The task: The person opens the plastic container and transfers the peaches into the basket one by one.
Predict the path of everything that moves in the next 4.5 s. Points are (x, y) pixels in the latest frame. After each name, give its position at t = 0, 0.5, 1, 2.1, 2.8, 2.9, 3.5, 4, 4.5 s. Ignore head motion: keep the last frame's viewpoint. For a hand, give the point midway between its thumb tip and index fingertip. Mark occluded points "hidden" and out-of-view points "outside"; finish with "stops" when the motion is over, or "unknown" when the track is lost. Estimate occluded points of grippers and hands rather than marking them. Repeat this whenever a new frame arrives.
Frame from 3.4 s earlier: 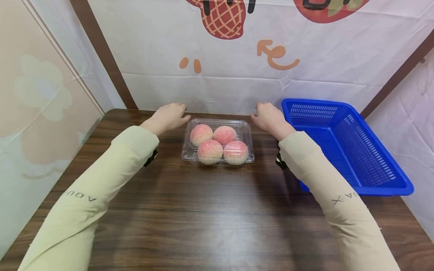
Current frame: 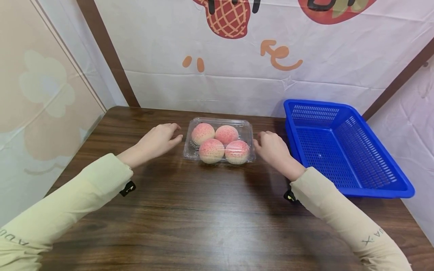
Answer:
left hand: (172, 133) (172, 135) (172, 136) (175, 144) (176, 148) (176, 149) stops
right hand: (248, 140) (247, 142) (247, 144) (245, 148) (246, 151) stops

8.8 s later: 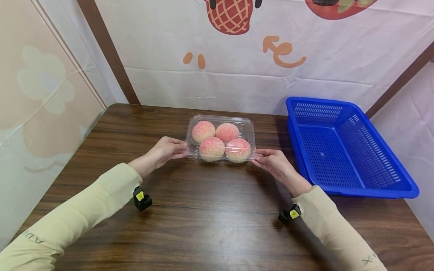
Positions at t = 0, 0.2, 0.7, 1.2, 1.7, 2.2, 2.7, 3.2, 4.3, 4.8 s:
clear plastic clamshell container: (221, 138) (221, 138) (221, 138) (221, 138) (222, 138) (222, 138) (222, 137) (222, 137) (223, 129) (223, 129)

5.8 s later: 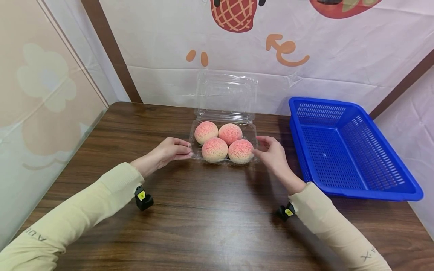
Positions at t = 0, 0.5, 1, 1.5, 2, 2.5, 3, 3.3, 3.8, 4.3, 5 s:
right hand: (245, 144) (239, 144) (233, 146) (230, 148) (227, 149) (225, 150) stops

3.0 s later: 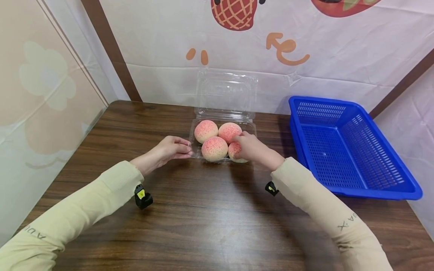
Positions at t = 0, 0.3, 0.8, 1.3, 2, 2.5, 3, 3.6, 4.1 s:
pink and yellow peach: (240, 151) (240, 151) (240, 151) (240, 150) (240, 149) (240, 148) (242, 146) (242, 144) (243, 140)

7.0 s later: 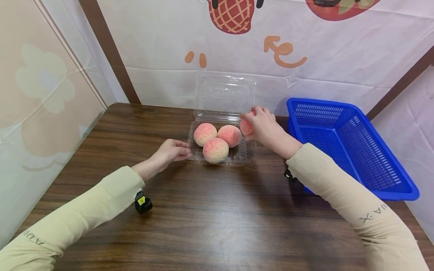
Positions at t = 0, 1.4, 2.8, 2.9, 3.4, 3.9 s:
pink and yellow peach: (252, 124) (267, 115) (279, 112) (280, 112) (285, 112) (292, 111)
right hand: (233, 130) (247, 118) (260, 115) (261, 115) (265, 116) (273, 114)

